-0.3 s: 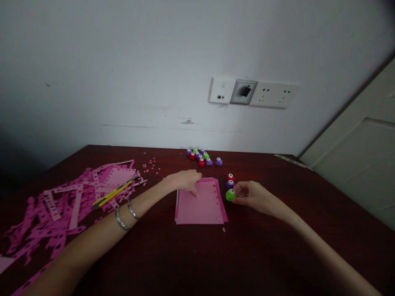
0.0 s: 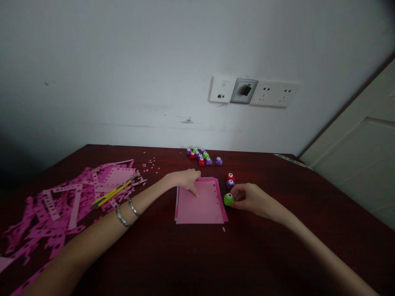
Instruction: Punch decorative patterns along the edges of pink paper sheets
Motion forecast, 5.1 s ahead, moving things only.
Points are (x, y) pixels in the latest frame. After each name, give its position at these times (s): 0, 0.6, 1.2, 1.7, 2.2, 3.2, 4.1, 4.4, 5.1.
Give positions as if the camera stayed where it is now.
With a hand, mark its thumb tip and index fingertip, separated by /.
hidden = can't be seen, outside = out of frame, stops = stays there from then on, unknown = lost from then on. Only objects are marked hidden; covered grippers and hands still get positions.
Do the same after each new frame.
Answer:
green craft punch: (228, 199) (229, 198) (226, 197) (225, 199) (225, 200) (222, 202) stops
left hand: (199, 198)/(199, 182) (196, 182)/(196, 183) (197, 178)/(197, 179) (197, 178)/(197, 179) (197, 178)/(197, 180) (204, 186)/(207, 173) (212, 221)/(211, 185) (214, 187)/(209, 180) (228, 201)/(214, 209)
right hand: (232, 204)/(230, 201) (232, 204)/(230, 200) (230, 204)/(228, 199) (228, 206)/(226, 200) (227, 206)/(225, 201) (225, 207)/(223, 201) (225, 207)/(221, 201) (225, 197)/(230, 203) (220, 201)/(230, 215)

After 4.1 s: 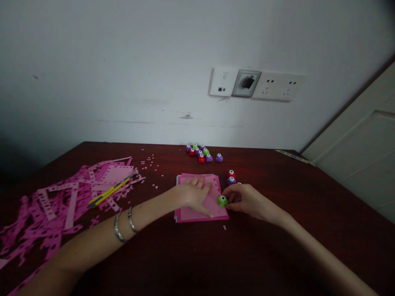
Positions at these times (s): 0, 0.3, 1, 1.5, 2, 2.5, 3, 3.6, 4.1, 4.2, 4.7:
green craft punch: (223, 201) (222, 201) (223, 202) (223, 202) (223, 203) (222, 202) (222, 201) (231, 200) (236, 199) stops
left hand: (213, 219)/(211, 182) (214, 184)/(209, 178) (229, 198)/(215, 207) (228, 199)/(215, 206) (227, 201)/(216, 206) (219, 198)/(215, 184) (212, 216)/(211, 185) (214, 216)/(211, 185) (213, 217)/(210, 185) (213, 217)/(210, 185) (207, 179)/(206, 168)
right hand: (226, 205)/(222, 199) (226, 195)/(231, 200) (221, 199)/(231, 213) (221, 201)/(229, 209) (222, 202)/(229, 208) (218, 200)/(234, 211) (226, 207)/(221, 196) (236, 204)/(230, 201) (243, 203)/(236, 199) (244, 203)/(236, 199) (241, 199)/(237, 197)

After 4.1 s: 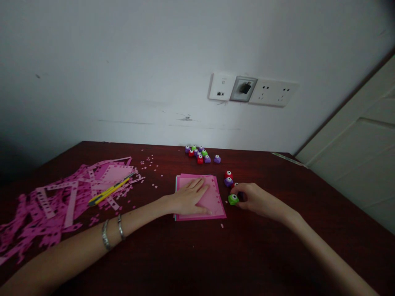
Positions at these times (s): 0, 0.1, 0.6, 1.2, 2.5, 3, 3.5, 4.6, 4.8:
red craft punch: (191, 154) (191, 154) (191, 154) (190, 153) (208, 184) (213, 196) (215, 195) (230, 192) (231, 193)
left hand: (211, 215)/(208, 185) (211, 215)/(208, 185) (205, 179)/(204, 168) (195, 156)/(188, 157) (204, 188)/(210, 186) (210, 203)/(214, 201) unknown
right hand: (240, 202)/(233, 199) (240, 202)/(233, 198) (238, 198)/(234, 196) (234, 201)/(232, 204) (231, 193)/(226, 190) (219, 203)/(215, 194) (218, 201)/(218, 197) (235, 196)/(230, 193) (235, 197)/(231, 192)

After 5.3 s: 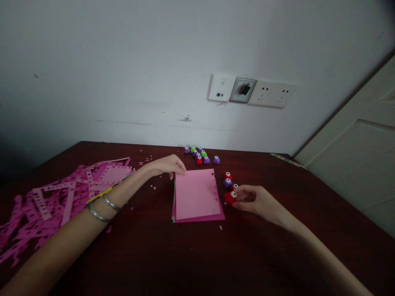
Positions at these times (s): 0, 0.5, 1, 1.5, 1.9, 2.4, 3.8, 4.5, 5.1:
red craft punch: (231, 197) (228, 199) (226, 201) (226, 202) (226, 203) (222, 205) (221, 210) stops
left hand: (186, 174)/(186, 176) (188, 173)/(187, 174) (187, 173)/(188, 174) (188, 174)/(188, 175) (188, 174)/(188, 176) (190, 177)/(189, 179) (207, 195)/(207, 183) (226, 204)/(215, 215) (227, 212)/(214, 215)
right hand: (232, 205)/(230, 198) (231, 206)/(229, 200) (230, 209)/(227, 202) (231, 209)/(226, 204) (231, 210)/(226, 205) (227, 211)/(221, 207) (225, 206)/(227, 207) (218, 207)/(230, 220) (219, 210)/(228, 219)

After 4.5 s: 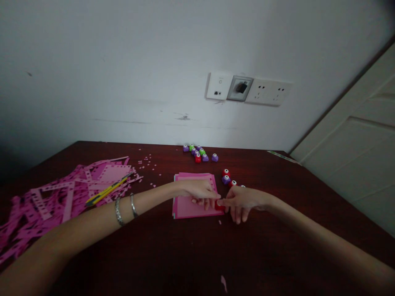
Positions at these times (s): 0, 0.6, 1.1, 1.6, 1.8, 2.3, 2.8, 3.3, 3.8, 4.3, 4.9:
left hand: (224, 200)/(214, 210) (225, 207)/(213, 210) (227, 207)/(213, 211) (215, 200)/(214, 190) (213, 205)/(212, 193) (207, 217)/(208, 188) (207, 216)/(209, 188) (209, 210)/(209, 186) (216, 195)/(213, 204) (220, 196)/(214, 209) (224, 209)/(212, 210)

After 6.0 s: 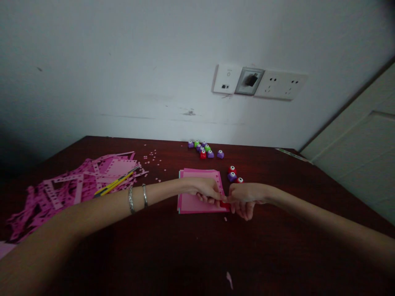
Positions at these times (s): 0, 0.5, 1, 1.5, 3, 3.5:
red craft punch: (225, 205) (225, 202) (224, 201) (225, 201) (234, 198) (240, 197)
left hand: (227, 204)/(217, 207) (215, 207)/(217, 179) (210, 211)/(216, 182) unknown
right hand: (223, 206)/(233, 211) (226, 196)/(235, 203) (229, 207)/(224, 201) (230, 206)/(225, 202) (236, 202)/(232, 199) (244, 200)/(242, 199)

